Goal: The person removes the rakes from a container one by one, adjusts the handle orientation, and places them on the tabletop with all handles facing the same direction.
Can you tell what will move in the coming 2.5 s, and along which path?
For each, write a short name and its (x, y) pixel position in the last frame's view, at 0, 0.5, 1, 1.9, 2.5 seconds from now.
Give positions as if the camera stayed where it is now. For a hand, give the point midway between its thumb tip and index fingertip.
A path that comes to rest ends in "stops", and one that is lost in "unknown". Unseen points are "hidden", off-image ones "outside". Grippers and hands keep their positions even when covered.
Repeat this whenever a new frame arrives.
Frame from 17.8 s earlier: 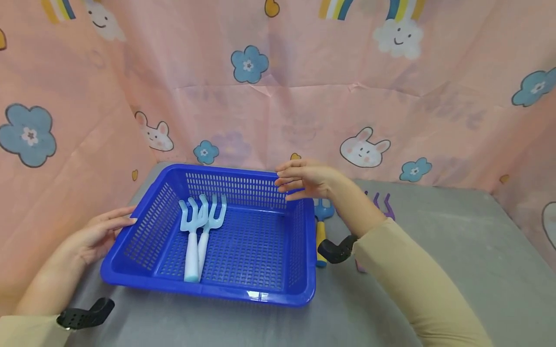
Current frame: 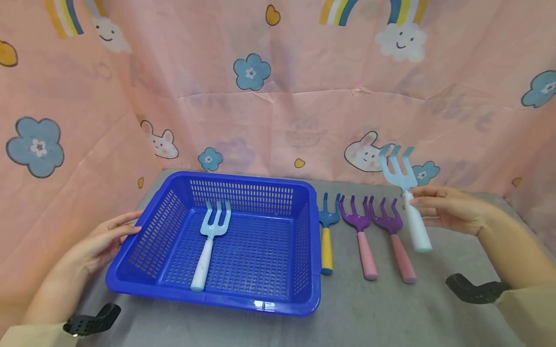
light blue toy rake: (408, 198) (406, 201) (408, 206) (424, 216) (426, 224)
right hand: (417, 198) (414, 202) (417, 207) (431, 217) (432, 225)

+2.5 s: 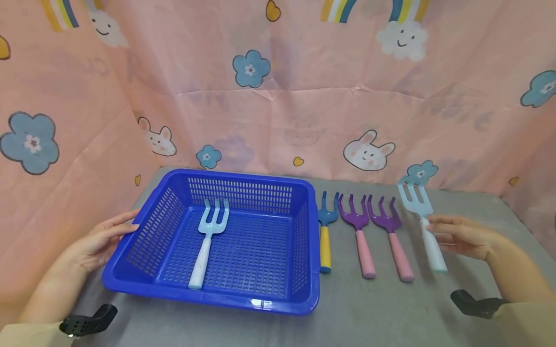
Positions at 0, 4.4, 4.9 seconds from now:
light blue toy rake: (425, 224) (423, 237) (423, 237)
right hand: (430, 224) (432, 225) (433, 209)

